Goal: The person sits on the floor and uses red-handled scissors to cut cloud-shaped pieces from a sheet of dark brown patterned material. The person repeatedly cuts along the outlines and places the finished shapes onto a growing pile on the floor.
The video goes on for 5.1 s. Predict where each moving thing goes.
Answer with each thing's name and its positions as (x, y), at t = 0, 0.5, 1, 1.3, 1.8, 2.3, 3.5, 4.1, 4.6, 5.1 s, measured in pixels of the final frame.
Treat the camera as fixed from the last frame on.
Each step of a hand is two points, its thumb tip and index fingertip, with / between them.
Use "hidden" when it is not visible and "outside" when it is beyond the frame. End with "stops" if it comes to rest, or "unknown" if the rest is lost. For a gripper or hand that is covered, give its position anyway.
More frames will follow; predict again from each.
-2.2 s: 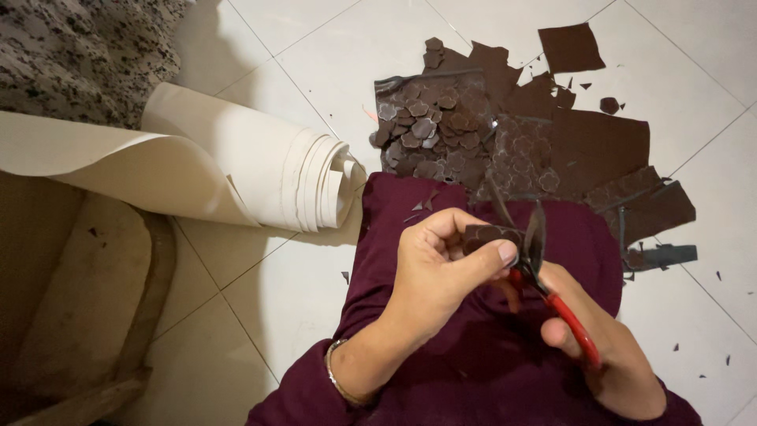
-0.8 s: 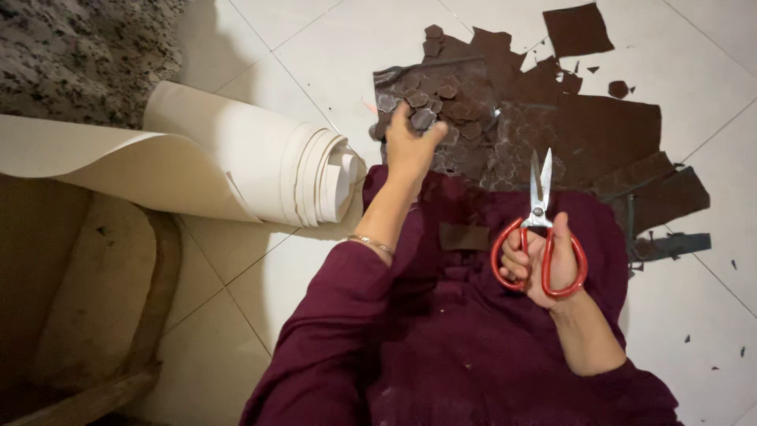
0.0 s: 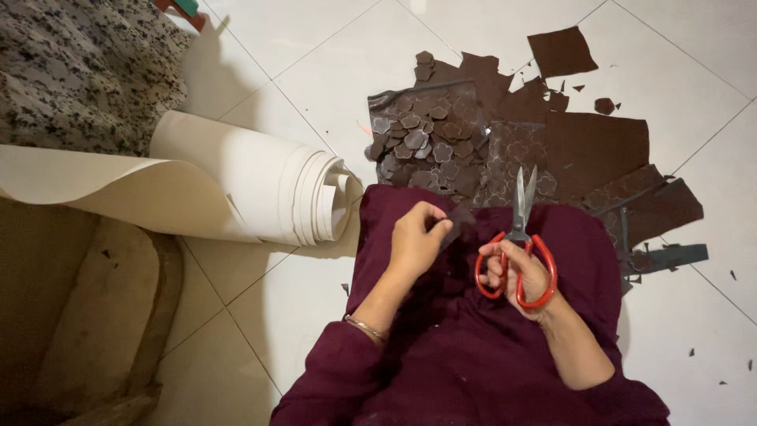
red-handled scissors: (518, 237) (501, 242) (508, 234) (504, 232) (502, 233) (503, 237) (519, 269) stops
brown patterned strip: (457, 225) (452, 275) stops
brown cloud-shaped cutout: hidden hidden hidden (443, 147) (434, 155) (444, 173) (478, 220) (472, 222) stops
left hand: (446, 225)/(438, 222) (457, 201)/(455, 195) (445, 140)/(449, 109) (451, 136)/(446, 128) (451, 144)/(445, 128) (450, 158)/(450, 146) (496, 234)/(467, 169) (487, 238)/(459, 166) (488, 234)/(459, 170) (485, 235)/(460, 172)
right hand: (502, 236)/(480, 247) (475, 257)/(480, 267) (486, 241)/(469, 245) (484, 240)/(468, 247) (482, 241)/(467, 250) (482, 243)/(464, 253) (537, 323)/(485, 281) (551, 323)/(494, 303) (555, 317)/(520, 312) (537, 293)/(517, 311)

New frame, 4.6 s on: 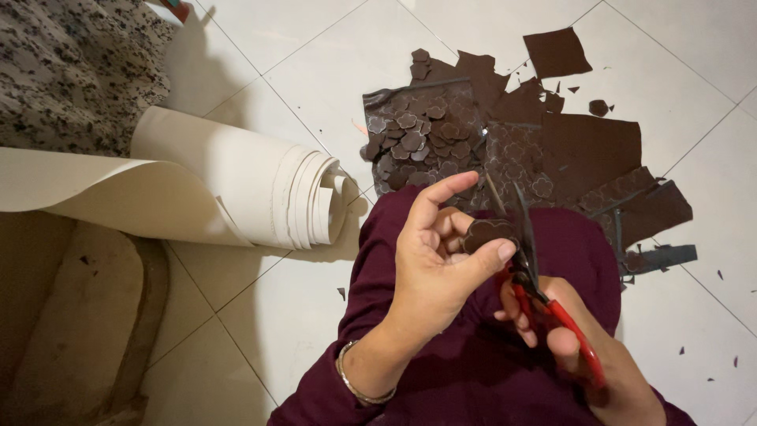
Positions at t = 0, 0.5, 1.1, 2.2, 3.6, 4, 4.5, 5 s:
red-handled scissors: (530, 282) (528, 281) (513, 242) (531, 152) (641, 53) (651, 139) (646, 219) (599, 236)
brown flower-patterned square sheet: (557, 53) (557, 53) (557, 53) (557, 53) (559, 53) (559, 161) (567, 297) (550, 299)
brown patterned strip: (453, 280) (453, 280) (453, 280) (453, 280) (453, 280) (453, 280) (453, 280) (465, 235)
left hand: (506, 247)/(473, 179) (503, 248)/(474, 181) (448, 204)/(445, 192) (384, 179)/(366, 149) (381, 175)/(367, 147) (378, 168)/(377, 168) (468, 256)/(452, 235) (450, 233)/(455, 236)
right hand: (580, 334)/(531, 322) (552, 306)/(524, 320) (527, 246)/(478, 264) (508, 171)/(512, 170) (603, 68)/(609, 69) (612, 169)/(607, 157) (599, 242)/(588, 233) (575, 252)/(592, 253)

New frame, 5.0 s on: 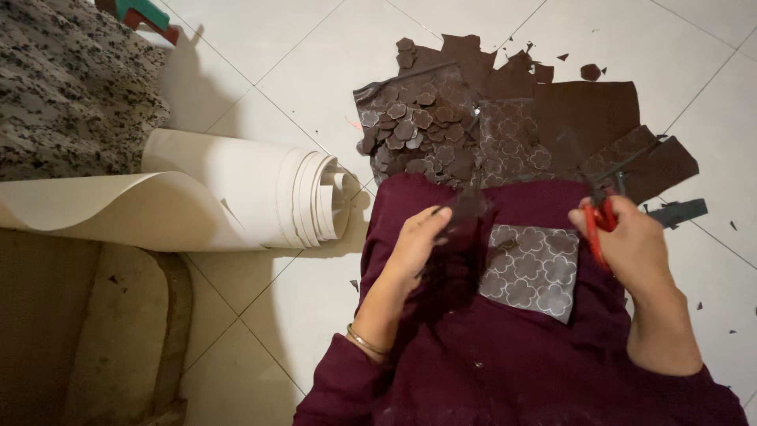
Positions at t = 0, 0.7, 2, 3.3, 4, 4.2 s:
red-handled scissors: (595, 199) (510, 269) (531, 251) (516, 272) (527, 275) (529, 274)
brown patterned strip: (464, 213) (429, 177) (480, 200) (500, 215) (502, 222) (502, 224)
left hand: (448, 213)/(454, 215) (434, 211)/(419, 197) (465, 213)/(461, 205) (487, 234)/(482, 231) (487, 239)/(480, 234) (485, 239)/(479, 237)
right hand: (573, 217)/(591, 216) (481, 295)/(485, 262) (528, 297)/(488, 259) (546, 322)/(497, 297) (546, 317)/(520, 307) (517, 304)/(525, 309)

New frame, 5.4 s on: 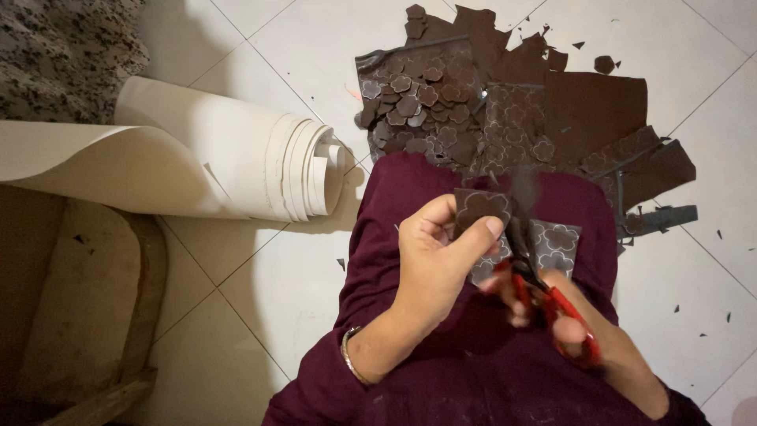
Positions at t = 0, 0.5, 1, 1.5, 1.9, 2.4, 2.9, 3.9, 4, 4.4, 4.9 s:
red-handled scissors: (530, 270) (531, 267) (531, 269) (537, 264) (587, 217) (547, 216) (515, 250) (525, 254) (526, 253) (531, 257) (523, 254)
brown cloud-shaped cutout: (483, 211) (493, 221) (491, 221) (490, 219) (503, 228) (477, 213) stops
left hand: (494, 224)/(494, 216) (506, 232)/(499, 231) (504, 234)/(500, 231) (501, 234)/(496, 231) (505, 241)/(506, 237) (485, 216)/(475, 208) (481, 218)/(476, 215) (481, 227)/(473, 211) (480, 227)/(471, 208) (479, 229)/(471, 206) (486, 224)/(479, 203)
right hand: (563, 315)/(490, 290) (581, 327)/(497, 282) (520, 289)/(518, 303) (534, 287)/(531, 307) (542, 250)/(533, 232) (517, 254)/(503, 234) (539, 307)/(483, 254) (569, 308)/(520, 286) (569, 307)/(521, 285) (580, 313)/(518, 284) (571, 304)/(529, 289)

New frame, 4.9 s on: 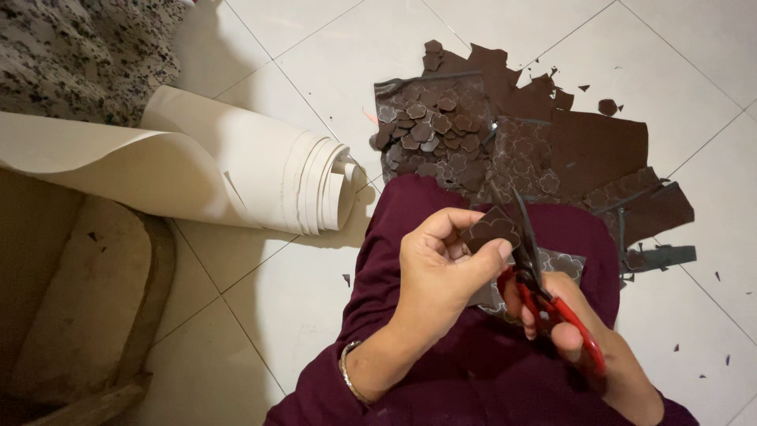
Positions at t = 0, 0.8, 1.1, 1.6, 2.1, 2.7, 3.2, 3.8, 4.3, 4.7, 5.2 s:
red-handled scissors: (532, 278) (543, 281) (545, 282) (549, 282) (545, 279) (539, 281) (554, 282) (549, 280) (546, 280) stops
brown cloud-shaped cutout: (491, 231) (507, 240) (509, 243) (504, 239) stops
left hand: (504, 245)/(497, 225) (511, 252)/(511, 246) (514, 254)/(511, 251) (508, 249)/(507, 250) (513, 247)/(505, 252) (512, 245)/(507, 250) (507, 250)/(510, 245) (510, 262)/(515, 259) (515, 254)/(509, 263) (518, 251)/(513, 259) (513, 251)/(510, 255)
right hand: (580, 328)/(536, 313) (580, 335)/(503, 274) (590, 337)/(513, 297) (608, 339)/(539, 306) (598, 333)/(535, 296) (590, 336)/(542, 323) (592, 333)/(509, 277) (594, 340)/(512, 288) (598, 331)/(510, 301) (581, 328)/(513, 308) (553, 321)/(529, 316)

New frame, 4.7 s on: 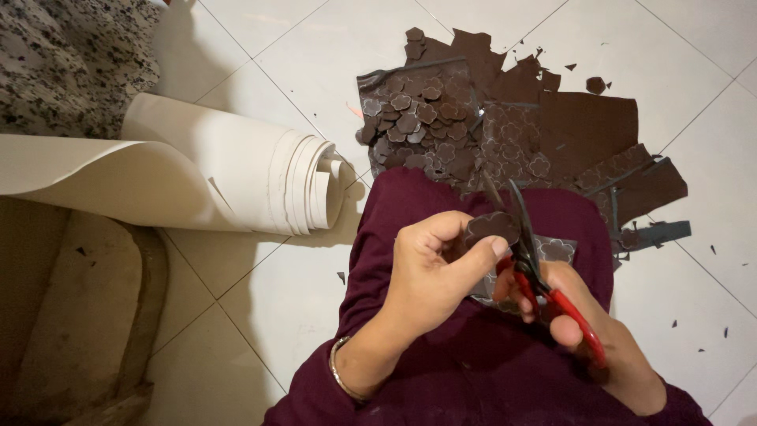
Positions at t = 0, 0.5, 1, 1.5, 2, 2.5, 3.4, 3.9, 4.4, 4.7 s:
red-handled scissors: (531, 270) (530, 266) (559, 226) (538, 233) (554, 237) (564, 238) (584, 236) (587, 223) (629, 243) (599, 260)
brown flower-patterned square sheet: (539, 260) (539, 260) (539, 260) (539, 260) (539, 260) (541, 277) (543, 214) (527, 207) (516, 249) (505, 277)
brown cloud-shaped cutout: (491, 230) (488, 229) (506, 217) (503, 241) (423, 119) hidden hidden hidden hidden hidden
left hand: (500, 243)/(495, 251) (495, 243)/(492, 247) (483, 222)/(510, 210) (491, 239)/(493, 232) (439, 128)/(414, 112) (497, 291)/(486, 245) (485, 241)/(474, 232) (480, 257)/(485, 221) (456, 287)/(493, 239) (476, 300)/(495, 295)
right hand: (568, 317)/(504, 298) (542, 310)/(521, 304) (526, 257)/(519, 246) (513, 254)/(518, 250) (530, 255)/(527, 256) (538, 254)/(533, 255) (559, 245)/(559, 233) (548, 242)/(559, 237) (576, 266)/(584, 266) (565, 276)/(567, 256)

